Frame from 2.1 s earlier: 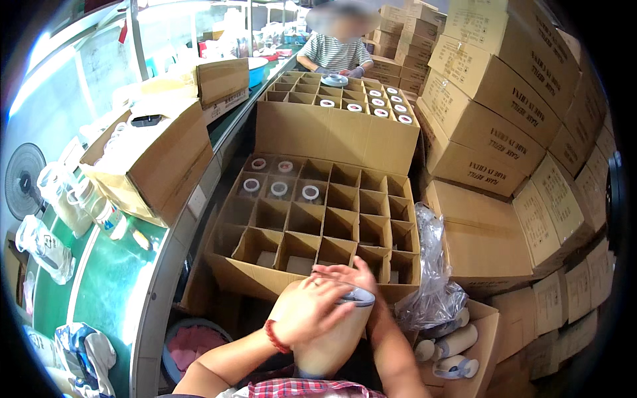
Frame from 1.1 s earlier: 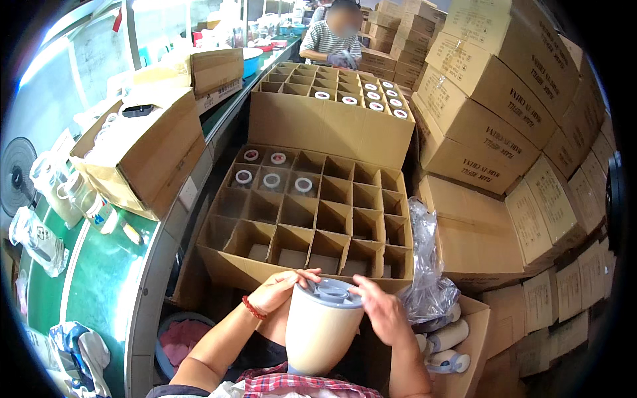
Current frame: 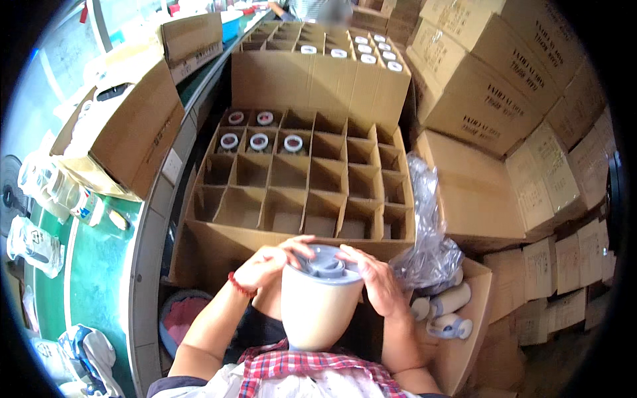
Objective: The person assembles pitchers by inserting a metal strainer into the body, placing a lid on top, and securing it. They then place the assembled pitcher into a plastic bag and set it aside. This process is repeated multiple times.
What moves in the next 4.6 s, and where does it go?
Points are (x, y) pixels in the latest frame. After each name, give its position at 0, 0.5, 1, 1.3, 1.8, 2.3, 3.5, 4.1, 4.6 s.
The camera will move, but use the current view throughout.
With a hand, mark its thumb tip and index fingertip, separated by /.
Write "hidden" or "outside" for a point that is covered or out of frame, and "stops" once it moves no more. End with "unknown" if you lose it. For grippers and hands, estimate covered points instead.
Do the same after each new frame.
cream pitcher: (318, 306) (332, 308) (320, 339) (302, 351) (336, 339) (310, 298) (323, 299) stops
gray round lid: (324, 264) (348, 259) (337, 301) (347, 351) (376, 319) (318, 247) (352, 251) stops
clear plastic bag: hidden hidden hidden hidden hidden (443, 255) (390, 203) (337, 234) (337, 265)
left hand: (285, 261)/(299, 272) (345, 285)/(352, 276) (316, 256)/(327, 251) (323, 288)/(326, 293) (304, 349)/(287, 330) (258, 280)/(262, 295) (368, 190)/(367, 187) (266, 264)/(274, 254) (263, 265)/(257, 253)
right hand: (361, 260)/(346, 245) (364, 224)/(327, 229) (358, 313)/(348, 289) (355, 361)/(368, 335) (375, 319)/(383, 315) (447, 258)/(464, 246) (396, 210)/(395, 208) (360, 294)/(362, 291) (341, 332)/(345, 329)

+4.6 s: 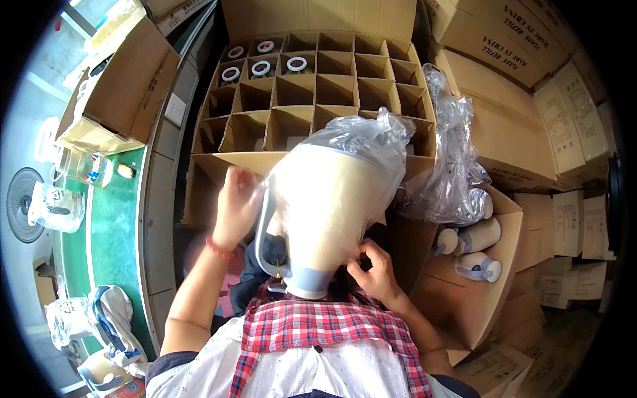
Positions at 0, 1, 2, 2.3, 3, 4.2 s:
cream pitcher: (320, 214) (308, 207) (64, 253) (63, 239) stops
gray round lid: (343, 151) (307, 142) hidden hidden hidden hidden
clear plastic bag: (338, 179) (307, 184) (57, 252) (57, 238) stops
cream pitcher: (447, 242) (446, 235) (476, 208) (371, 144) (325, 219) (329, 227)
left hand: (259, 187)/(252, 176) (271, 265)/(277, 257) (54, 243)/(54, 255) (137, 132)/(130, 119) (293, 138)/(325, 140) (290, 174)/(298, 140)
right hand: (350, 259)/(355, 256) (446, 234)/(463, 225) (531, 281)/(552, 243) (383, 234)/(421, 210) (338, 149)/(322, 147) (338, 117)/(306, 121)

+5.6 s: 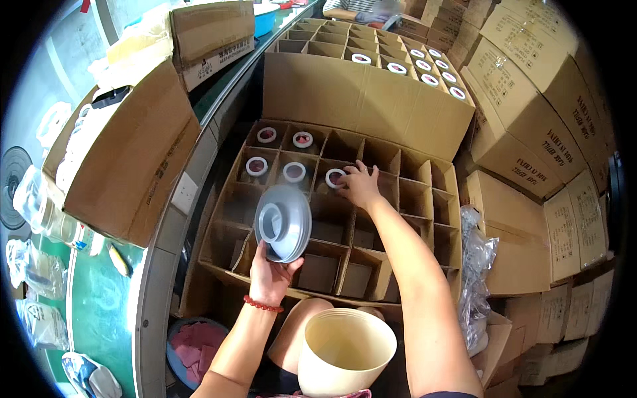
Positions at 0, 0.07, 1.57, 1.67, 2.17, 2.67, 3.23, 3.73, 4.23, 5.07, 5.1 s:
gray round lid: (283, 223) (282, 223) (290, 246) (285, 257) (255, 251) (265, 262) (264, 265) (267, 267) (264, 266) (268, 267) (270, 266)
shiny metal flask liner: (335, 179) (335, 179) (366, 293) (360, 306) (349, 339) (350, 343) (349, 341) (351, 344) stops
left hand: (262, 239)/(279, 233) (265, 237)/(285, 232) (326, 257)/(349, 248) (326, 269)/(344, 256) (258, 273)/(273, 259) (236, 278)/(251, 274) (232, 280)/(247, 275) (232, 281)/(248, 277) (229, 282)/(246, 277) (232, 285)/(246, 272) (233, 286)/(247, 271)
right hand: (342, 194)/(341, 183) (340, 194)/(340, 184) (380, 277)/(375, 244) (375, 296)/(369, 258) (363, 355)/(355, 317) (348, 344)/(382, 321) (348, 356)/(365, 333) (353, 354)/(366, 327) (350, 334)/(364, 321) (367, 360)/(363, 343) (366, 361)/(362, 344)

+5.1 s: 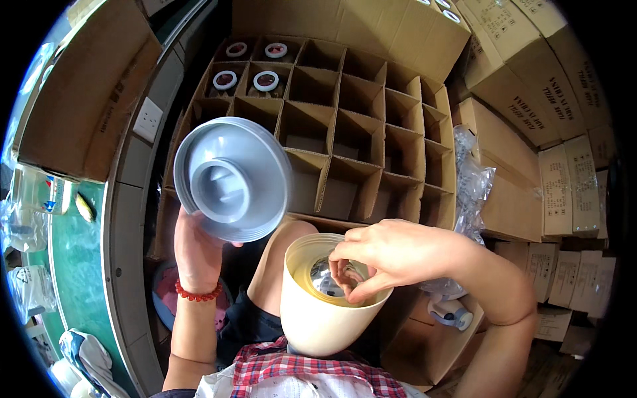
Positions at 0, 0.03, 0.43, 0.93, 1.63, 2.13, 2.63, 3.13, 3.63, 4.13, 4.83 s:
gray round lid: (233, 180) (236, 178) (284, 179) (352, 210) (396, 232) (351, 242) (351, 269) (349, 281) (363, 277) (342, 266) (366, 271)
left hand: (192, 206)/(209, 189) (193, 207)/(209, 187) (255, 234)/(250, 198) (330, 288)/(318, 258) (341, 304)/(359, 286) (302, 232)/(322, 217) (295, 262)/(317, 267) (293, 254)/(320, 248) (314, 274)/(333, 259) (289, 220)/(315, 237) (344, 279)/(354, 256)
right hand: (356, 296)/(350, 273) (355, 297)/(350, 274) (328, 236)/(289, 212) (373, 216)/(356, 198) (412, 236)/(382, 207) (407, 269)/(376, 236) (402, 290)/(376, 277) (397, 302)/(365, 290) (435, 234)/(377, 246) (396, 282)/(394, 242) (418, 218)/(369, 217)

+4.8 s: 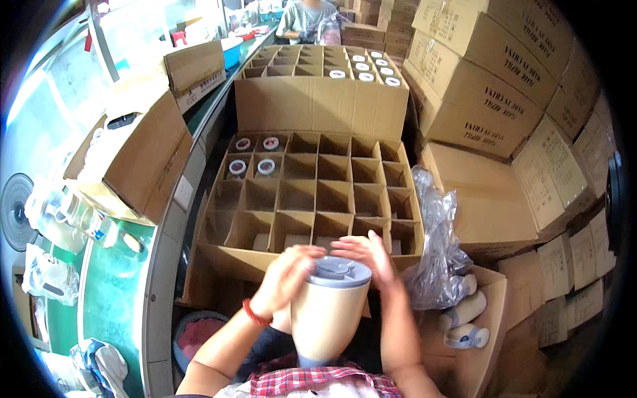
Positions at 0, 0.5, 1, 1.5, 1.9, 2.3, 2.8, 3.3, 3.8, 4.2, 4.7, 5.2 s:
cream pitcher: (327, 314) (324, 317) (318, 322) (318, 322) (333, 330) (329, 320) (324, 321) (322, 320) (322, 323) (317, 357) (327, 380) (305, 359)
gray round lid: (335, 271) (330, 273) (323, 279) (326, 282) (357, 277) (341, 280) (334, 283) (330, 288) (335, 291) (353, 332) (344, 370) (345, 328)
left hand: (311, 262)/(321, 256) (296, 265)/(307, 274) (282, 260)/(298, 279) (281, 272)/(291, 283) (354, 294)/(353, 288) (302, 270)/(312, 276) (292, 272)/(305, 285) (282, 273)/(294, 289) (293, 290)/(304, 296) (335, 292)/(344, 292) (364, 323)/(378, 333) (279, 304)/(280, 313)
right hand: (367, 231)/(336, 241) (361, 247)/(338, 254) (347, 273)/(336, 264) (355, 283)/(339, 264) (358, 233)/(322, 245) (373, 240)/(343, 244) (366, 263)/(354, 253) (359, 279)/(344, 261) (356, 267)/(329, 258) (363, 341)/(337, 338) (332, 397)/(345, 380) (349, 342)/(361, 329)

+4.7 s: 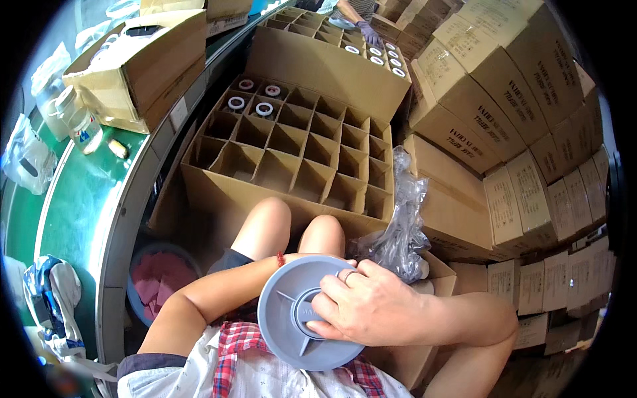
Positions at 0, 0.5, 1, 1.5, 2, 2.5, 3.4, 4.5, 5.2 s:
cream pitcher: (299, 318) (282, 289) (293, 249) (303, 250) (303, 250) (303, 250) (298, 249) (32, 152) hidden
gray round lid: (314, 312) (315, 271) (288, 208) (312, 211) (312, 211) hidden hidden hidden hidden
clear plastic bag: hidden hidden (379, 250) (393, 191) (359, 191) (352, 213) (313, 237) (26, 142) hidden
cream pitcher: (411, 319) (411, 319) (411, 319) (411, 319) (411, 319) (411, 319) (419, 323) (421, 288) (351, 194)
left hand: (343, 263)/(353, 277) (264, 229)/(260, 241) (246, 214)/(248, 234) (365, 185)/(367, 163) (319, 193)/(315, 154) (265, 212)/(273, 209) (218, 294)/(221, 273) (11, 194)/(15, 201) (133, 123)/(128, 111)
right hand: (320, 325)/(337, 303) (334, 272)/(345, 262) (375, 266)/(381, 255) (405, 175)/(396, 168) (379, 180)/(356, 197) (340, 245)/(341, 243) (415, 317)/(422, 320) (456, 270)/(482, 261) (378, 259)/(417, 235)

